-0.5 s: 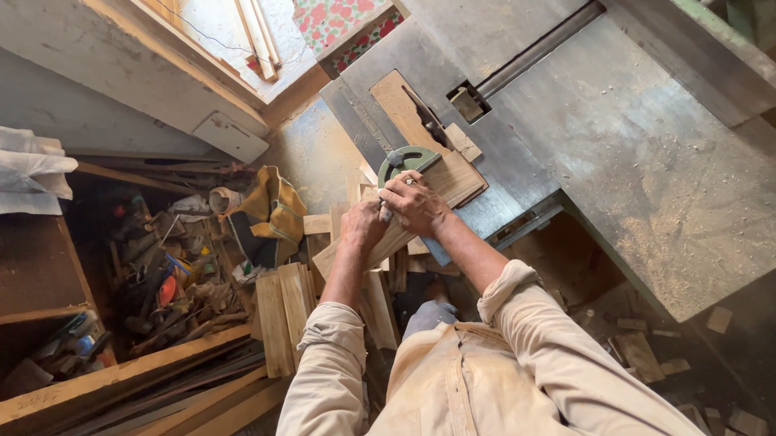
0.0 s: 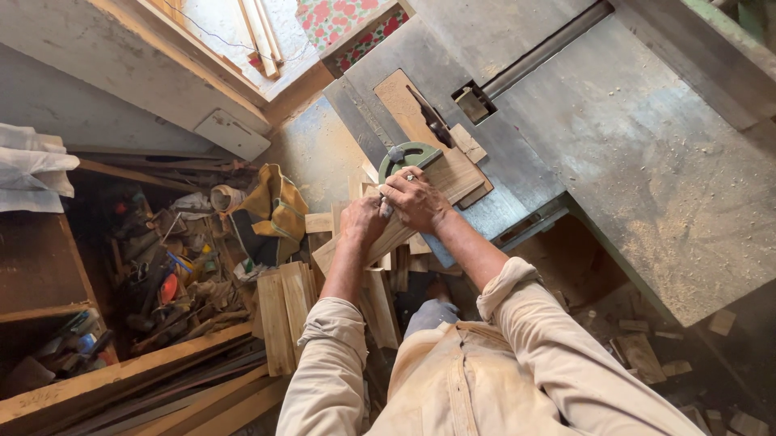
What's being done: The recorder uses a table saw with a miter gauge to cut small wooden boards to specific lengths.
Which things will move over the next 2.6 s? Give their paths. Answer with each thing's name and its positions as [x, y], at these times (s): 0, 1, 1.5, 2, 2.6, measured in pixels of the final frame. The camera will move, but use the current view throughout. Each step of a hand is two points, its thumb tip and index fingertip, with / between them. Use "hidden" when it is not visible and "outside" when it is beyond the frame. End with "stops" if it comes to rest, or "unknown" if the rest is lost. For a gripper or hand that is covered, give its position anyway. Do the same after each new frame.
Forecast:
wooden board: [401, 216] [399, 210] [396, 205] [389, 200] [385, 213]
green miter gauge: [407, 161] [405, 155] [402, 150] [395, 143] [392, 158]
left hand: [389, 205]/[382, 208] [386, 197]/[379, 203] [384, 194]/[378, 197] [378, 185]/[372, 193] [383, 192]/[376, 199]
right hand: [388, 200]/[380, 188] [386, 194]/[378, 183] [383, 188]/[374, 177] [376, 182]/[367, 170] [379, 194]/[368, 182]

